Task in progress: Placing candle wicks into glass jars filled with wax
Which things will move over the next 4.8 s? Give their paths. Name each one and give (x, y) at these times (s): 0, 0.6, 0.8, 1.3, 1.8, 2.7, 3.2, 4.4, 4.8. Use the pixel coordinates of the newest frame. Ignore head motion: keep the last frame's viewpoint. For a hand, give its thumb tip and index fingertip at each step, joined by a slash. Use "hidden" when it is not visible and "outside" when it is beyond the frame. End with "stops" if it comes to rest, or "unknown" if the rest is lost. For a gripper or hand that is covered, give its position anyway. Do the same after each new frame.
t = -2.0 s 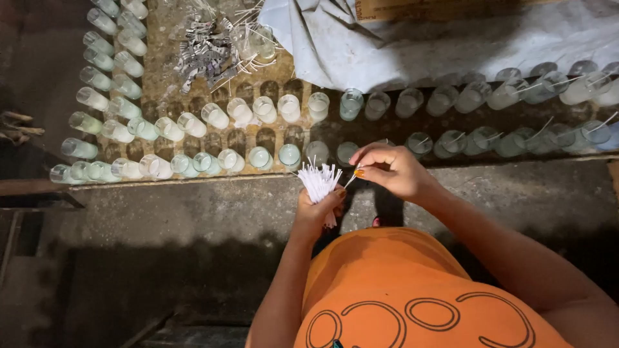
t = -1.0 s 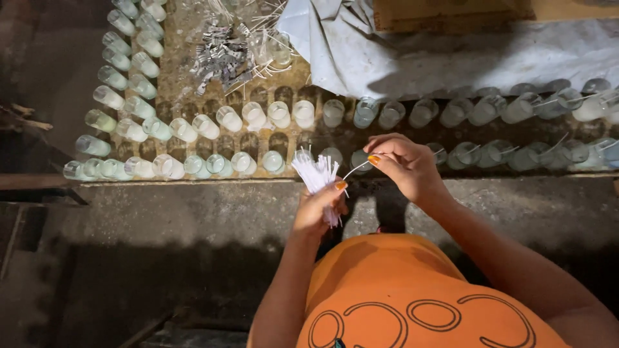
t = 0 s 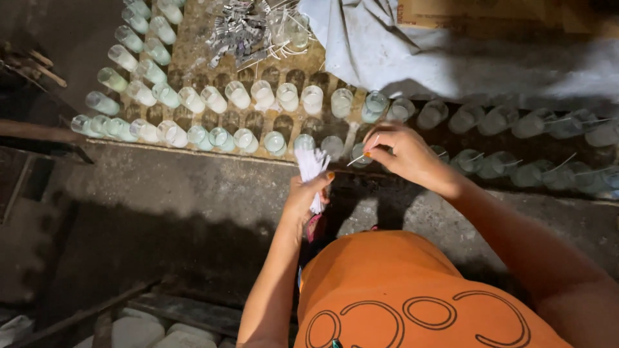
bundle of white wicks: (312, 172) (293, 198) (298, 193) (334, 187) (335, 193) (375, 172) (367, 189) (394, 191) (437, 180)
single white wick: (359, 159) (366, 147) (363, 151) stops
single white wick: hidden hidden hidden hidden (366, 184) (435, 170) (517, 111) (563, 112) (563, 112)
left hand: (331, 176)/(325, 181) (311, 201)/(307, 209) (317, 196)/(312, 203) (360, 198)/(351, 195) (359, 193)/(360, 202) (398, 183)/(401, 192) (385, 190)/(387, 194) (417, 194)/(416, 194) (463, 179)/(464, 182)
right hand: (366, 152)/(364, 148) (365, 151)/(369, 150) (363, 153)/(366, 152) (355, 181)/(351, 173) (362, 183)/(361, 177) (419, 174)/(417, 169) (510, 105)/(512, 101) (499, 120)/(501, 99) (473, 167)/(471, 162)

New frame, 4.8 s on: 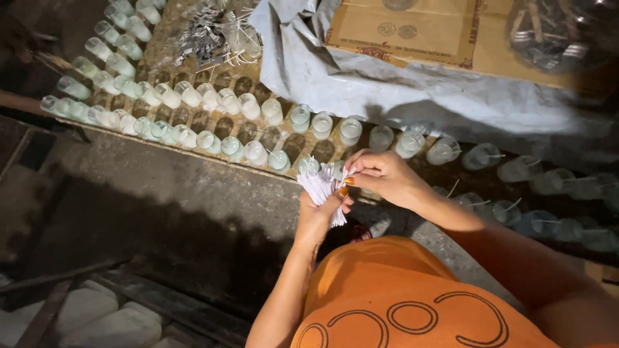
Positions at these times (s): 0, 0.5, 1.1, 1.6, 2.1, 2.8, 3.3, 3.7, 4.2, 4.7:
bundle of white wicks: (322, 189) (320, 183) (294, 170) (333, 164) (309, 138) (299, 130) (317, 128) (323, 131) (269, 132) (253, 143)
single white wick: (348, 174) (354, 162) (360, 148) (382, 146) (384, 125) (379, 136) (397, 137) (413, 137) stops
single white wick: hidden hidden hidden hidden (335, 122) (322, 117) (350, 120) (355, 136) (354, 123) (352, 127)
left hand: (345, 191)/(346, 194) (344, 183)/(348, 191) (316, 174)/(314, 175) (359, 169)/(356, 172) (331, 145)/(326, 150) (321, 139)/(314, 143) (343, 136)/(334, 138) (345, 142)/(341, 142) (289, 138)/(288, 139) (275, 147)/(272, 150)
right hand: (347, 180)/(349, 175) (356, 164)/(354, 162) (367, 146)/(367, 140) (376, 150)/(374, 147) (384, 125)/(390, 126) (375, 130)/(384, 134) (367, 136)/(365, 135) (357, 135)/(358, 135) (355, 120)/(356, 120) (348, 130)/(353, 133)

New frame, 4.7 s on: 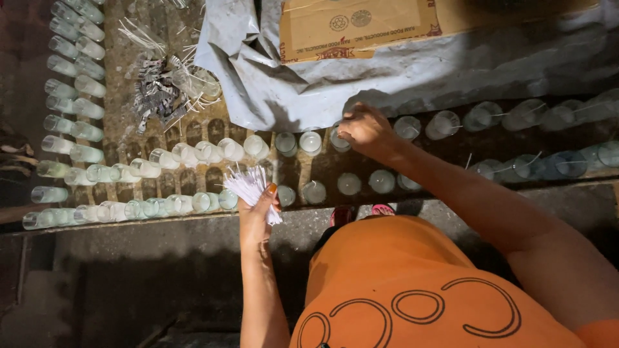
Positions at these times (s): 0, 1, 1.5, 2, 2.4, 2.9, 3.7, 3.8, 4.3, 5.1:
bundle of white wicks: (251, 189) (291, 177) (291, 179) (296, 184) (289, 197) (269, 223) (255, 240) (257, 239) (281, 225) (292, 233)
single white wick: (341, 131) hidden hidden hidden hidden (332, 149) stops
single white wick: hidden (312, 158) (313, 160) (318, 172) (309, 170) (318, 142) (311, 141) (313, 141) (308, 147) (308, 147)
single white wick: hidden hidden hidden hidden hidden hidden hidden hidden (287, 206) (304, 205)
left hand: (275, 186)/(272, 188) (317, 175)/(318, 183) (310, 170)/(318, 173) (317, 185)/(317, 178) (313, 192)/(318, 202) (289, 216)/(297, 223) (275, 230)/(280, 236) (277, 229)/(282, 234) (303, 213)/(304, 212) (315, 223)/(322, 233)
right hand: (338, 135)/(344, 136) (318, 164)/(315, 163) (320, 164)/(314, 159) (314, 170)/(311, 170) (310, 176)/(307, 176) (322, 136)/(319, 130) (313, 140)/(313, 139) (314, 140)/(314, 140) (296, 207)/(294, 204) (311, 195)/(307, 193)

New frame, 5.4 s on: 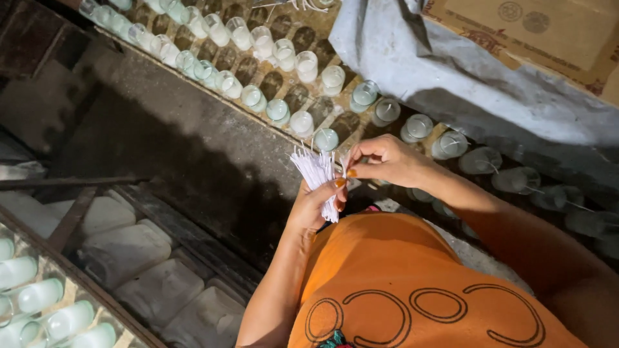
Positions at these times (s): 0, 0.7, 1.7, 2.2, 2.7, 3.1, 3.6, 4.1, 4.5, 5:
bundle of white wicks: (317, 176) (290, 196) (297, 178) (314, 174) (304, 171) (297, 170) (303, 173) (302, 177) (303, 177) (281, 184)
single white wick: (346, 165) (370, 93) (360, 92) stops
single white wick: hidden hidden (322, 163) (343, 160) (331, 154) (328, 148) (331, 148) (335, 153) (326, 151) (308, 162)
left hand: (343, 182)/(344, 185) (311, 200)/(315, 198) (323, 180)/(326, 188) (343, 179)/(343, 178) (334, 168)/(334, 166) (328, 162)/(329, 165) (330, 166)/(335, 178) (326, 171)/(333, 182) (330, 171)/(333, 177) (311, 175)/(314, 179)
right hand: (347, 174)/(350, 168) (377, 93)/(375, 88) (362, 90)/(357, 82) (329, 161)/(339, 158) (336, 166)/(342, 164) (328, 160)/(327, 159) (334, 162)/(336, 159) (336, 165)/(338, 164) (333, 148)/(328, 148) (322, 174)/(322, 169)

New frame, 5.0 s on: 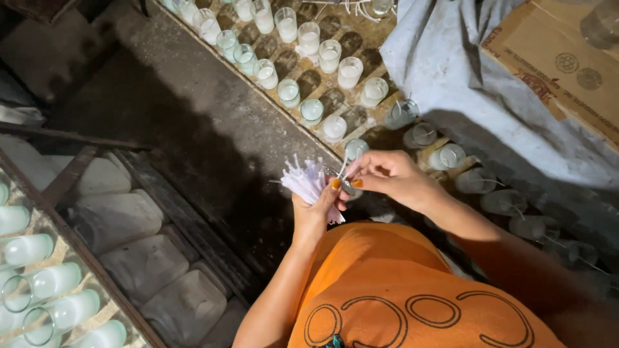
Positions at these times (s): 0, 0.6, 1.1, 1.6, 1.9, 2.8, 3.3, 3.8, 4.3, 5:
bundle of white wicks: (309, 185) (263, 200) (255, 206) (279, 179) (300, 160) (282, 214) (280, 216) (301, 201) (447, 244) outside
single white wick: (343, 168) (341, 113) (337, 120) (334, 122) (334, 122) (334, 122) (334, 122) (334, 122) hidden hidden
single white wick: hidden (285, 177) (274, 184) (305, 157) (327, 153) (388, 80) (379, 85) (375, 90) hidden hidden
left hand: (341, 182)/(342, 186) (284, 193)/(286, 194) (276, 199)/(277, 199) (304, 176)/(304, 175) (327, 161)/(328, 163) (303, 212)/(303, 210) (301, 212)/(303, 213) (324, 203)/(325, 202) (464, 287)/(462, 279) outside
right hand: (354, 183)/(355, 178) (344, 125)/(344, 120) (341, 123)/(342, 123) (341, 124)/(334, 112) (329, 143)/(331, 145) (395, 65)/(396, 65) (383, 77)/(381, 79) (379, 84)/(377, 63) (515, 282)/(504, 274) outside

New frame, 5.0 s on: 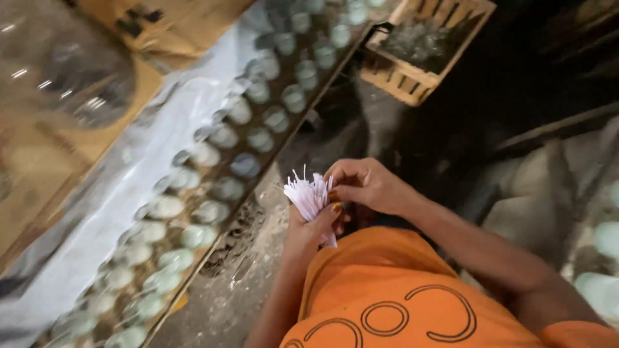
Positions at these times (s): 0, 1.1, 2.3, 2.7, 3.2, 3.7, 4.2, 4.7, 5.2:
bundle of white wicks: (309, 198) outside outside outside outside outside outside outside outside
single white wick: (330, 183) outside outside outside outside stops
left hand: (341, 202)/(342, 205) outside outside outside outside outside outside outside outside
right hand: (328, 196)/(330, 193) outside outside outside outside outside outside outside outside

